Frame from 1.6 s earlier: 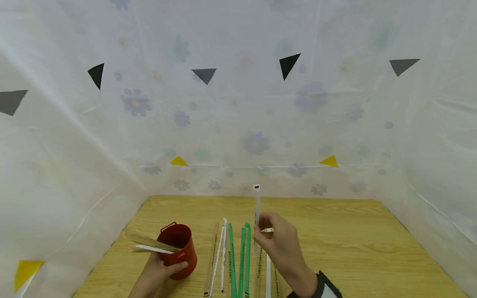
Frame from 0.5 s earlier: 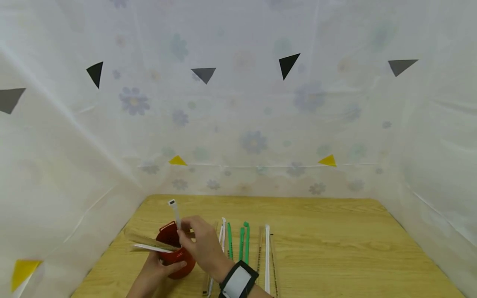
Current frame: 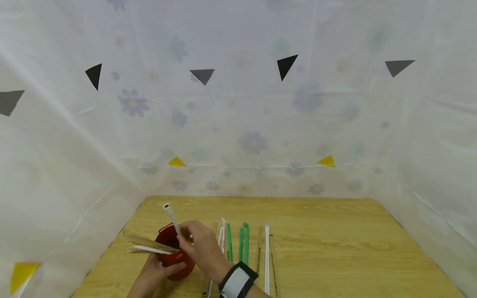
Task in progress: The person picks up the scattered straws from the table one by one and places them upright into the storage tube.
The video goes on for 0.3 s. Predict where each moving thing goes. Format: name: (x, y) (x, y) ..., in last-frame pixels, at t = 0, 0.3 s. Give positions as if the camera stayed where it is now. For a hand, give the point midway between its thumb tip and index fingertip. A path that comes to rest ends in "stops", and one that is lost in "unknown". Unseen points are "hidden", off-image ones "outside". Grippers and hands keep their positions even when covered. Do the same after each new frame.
white paper-wrapped straw with black print: (177, 227) (157, 250)

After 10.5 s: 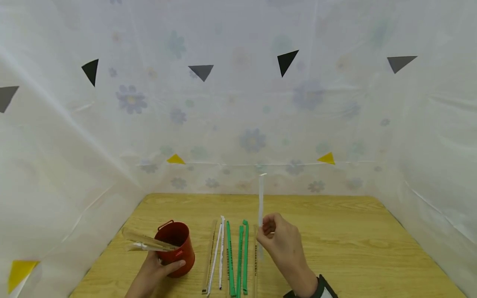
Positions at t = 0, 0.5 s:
white paper-wrapped straw: (261, 218) (246, 222)
right hand: (263, 228) (247, 232)

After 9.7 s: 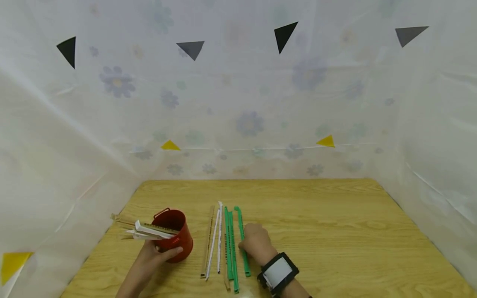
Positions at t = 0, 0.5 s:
green paper-wrapped straw: (243, 242) (245, 225)
right hand: (247, 246) (251, 235)

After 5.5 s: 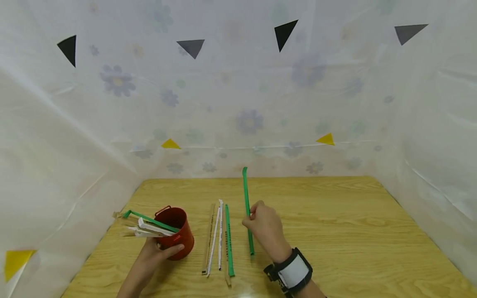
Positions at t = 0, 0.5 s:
green paper-wrapped straw: (248, 211) (240, 202)

